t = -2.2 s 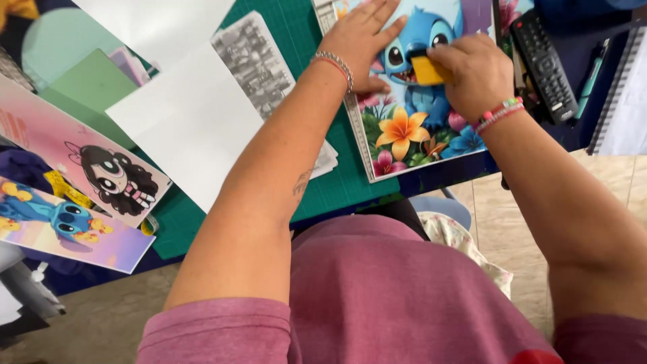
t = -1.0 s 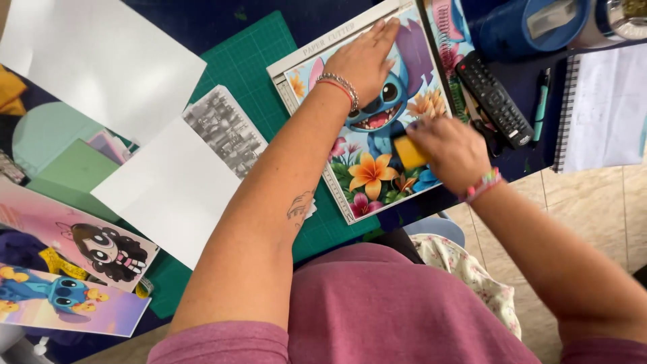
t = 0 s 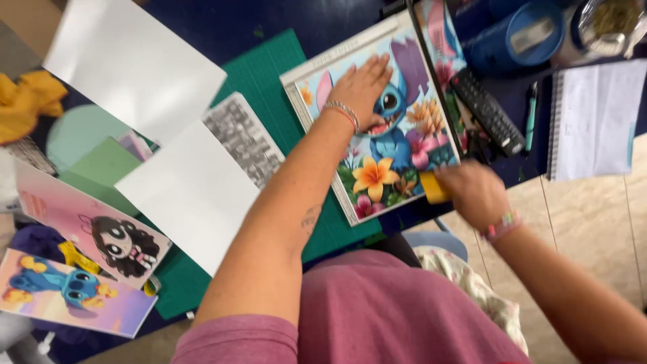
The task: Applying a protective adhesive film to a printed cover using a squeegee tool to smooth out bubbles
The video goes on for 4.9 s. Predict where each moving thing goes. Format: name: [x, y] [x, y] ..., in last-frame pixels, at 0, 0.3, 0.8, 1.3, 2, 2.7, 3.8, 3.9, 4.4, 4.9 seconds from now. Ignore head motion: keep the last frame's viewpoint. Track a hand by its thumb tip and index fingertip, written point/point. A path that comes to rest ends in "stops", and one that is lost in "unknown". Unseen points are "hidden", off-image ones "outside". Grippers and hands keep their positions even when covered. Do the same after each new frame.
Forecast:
yellow squeegee: [433, 186] [422, 204] [402, 236] [401, 65] [431, 29] [406, 41] [321, 107] [314, 113] [323, 139] [382, 262]
left hand: [382, 123]/[392, 69] [382, 126]/[390, 72] [385, 107]/[386, 73] [347, 149]/[327, 107] [358, 164]/[320, 104] [346, 152]/[320, 87] [314, 97]/[318, 59] [312, 91]/[316, 55] [323, 105]/[325, 73] [341, 144]/[336, 82]
right hand: [451, 182]/[434, 170] [416, 258]/[407, 250] [405, 241]/[394, 232] [400, 84]/[403, 65] [420, 44]/[445, 37] [412, 55]/[411, 39] [320, 106]/[313, 99] [318, 106]/[313, 100] [334, 135]/[320, 138] [394, 257]/[374, 248]

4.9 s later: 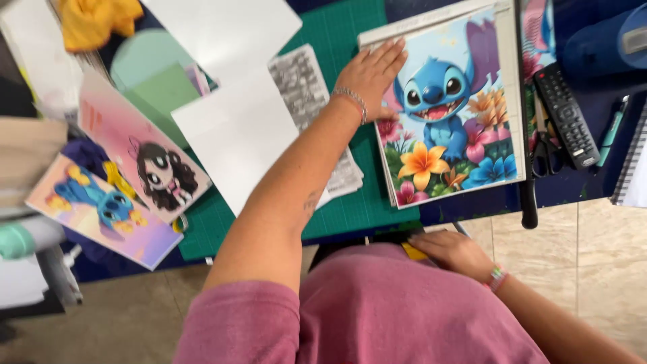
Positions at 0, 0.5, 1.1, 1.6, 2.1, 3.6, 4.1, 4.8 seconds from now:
yellow squeegee: [414, 250] [416, 126] [445, 158] [423, 184] [483, 117] [424, 245] [491, 204] [452, 138]
printed Stitch cover with tropical flowers: [442, 106] [444, 117] [442, 126] [440, 117] [453, 117] [452, 114] [431, 137] [428, 157]
left hand: [398, 121]/[409, 55] [428, 94]/[429, 64] [455, 74]/[452, 53] [447, 77]/[459, 51] [453, 97]/[473, 50] [439, 134]/[470, 68] [402, 185]/[389, 141] [413, 229]/[423, 188]
right hand: [428, 247]/[409, 234] [429, 124]/[420, 114] [463, 160]/[451, 148] [434, 189]/[426, 173] [486, 130]/[482, 121] [436, 249]/[427, 230] [487, 207]/[497, 194] [465, 146]/[463, 132]

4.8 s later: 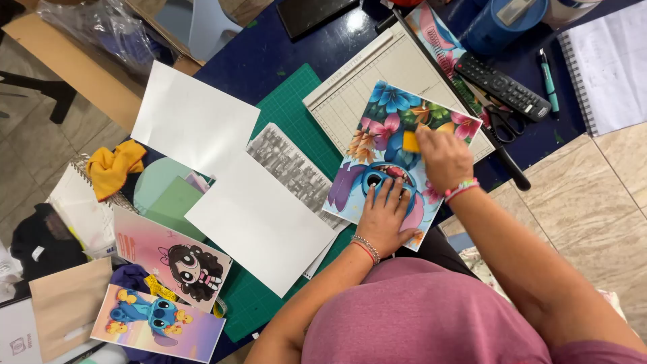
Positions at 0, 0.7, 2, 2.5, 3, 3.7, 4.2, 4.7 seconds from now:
yellow squeegee: [412, 142] [420, 132] [402, 182] [440, 79] [411, 151] [419, 142] [391, 183] [364, 88]
printed Stitch cover with tropical flowers: [402, 165] [400, 161] [398, 160] [395, 158] [386, 163] [394, 141] [413, 126] [410, 130]
left hand: [419, 231]/[410, 192] [419, 232]/[407, 191] [414, 221]/[407, 191] [412, 219]/[408, 188] [411, 214]/[407, 183] [428, 215]/[422, 177] [435, 228]/[430, 199] [429, 239]/[429, 189]
right hand: [427, 143]/[419, 133] [434, 131]/[426, 123] [419, 174]/[408, 165] [449, 92]/[447, 90] [422, 153]/[415, 143] [433, 142]/[416, 132] [398, 175]/[389, 171] [377, 82]/[367, 76]

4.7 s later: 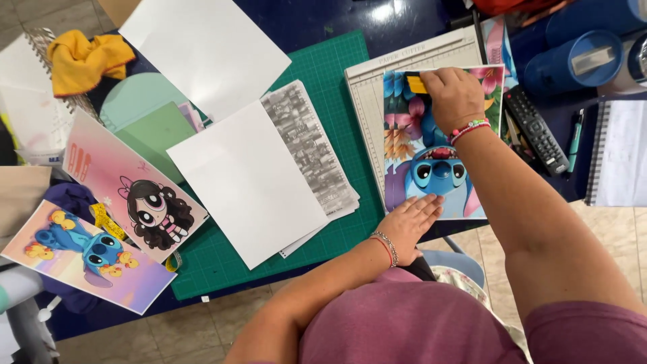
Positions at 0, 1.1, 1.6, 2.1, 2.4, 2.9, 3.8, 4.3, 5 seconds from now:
yellow squeegee: [418, 83] [450, 105] [434, 141] [453, 108] [449, 186] [484, 61] [404, 179] [396, 77] [414, 140]
left hand: [422, 255]/[441, 207] [425, 258]/[442, 212] [426, 257]/[441, 211] [423, 231]/[442, 212] [426, 226]/[443, 212] [422, 228]/[440, 213] [421, 224]/[438, 213] [426, 223]/[443, 211] [429, 120]/[425, 87]
right hand: [434, 81]/[426, 71] [457, 115]/[447, 103] [446, 137]/[441, 131] [471, 109]/[455, 98] [464, 186]/[454, 170] [490, 78]/[492, 58] [418, 178]/[406, 166] [408, 74]/[402, 66] [419, 129]/[417, 125]

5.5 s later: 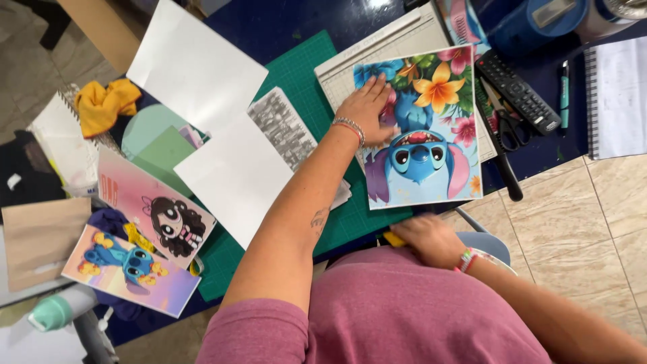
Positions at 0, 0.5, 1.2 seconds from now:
yellow squeegee: [394, 239] [423, 167] [399, 173]
left hand: [396, 127]/[389, 85] [390, 137]/[387, 87] [385, 166]/[386, 87]
right hand: [407, 231]/[395, 221] [442, 167]/[428, 158] [411, 173]/[407, 160]

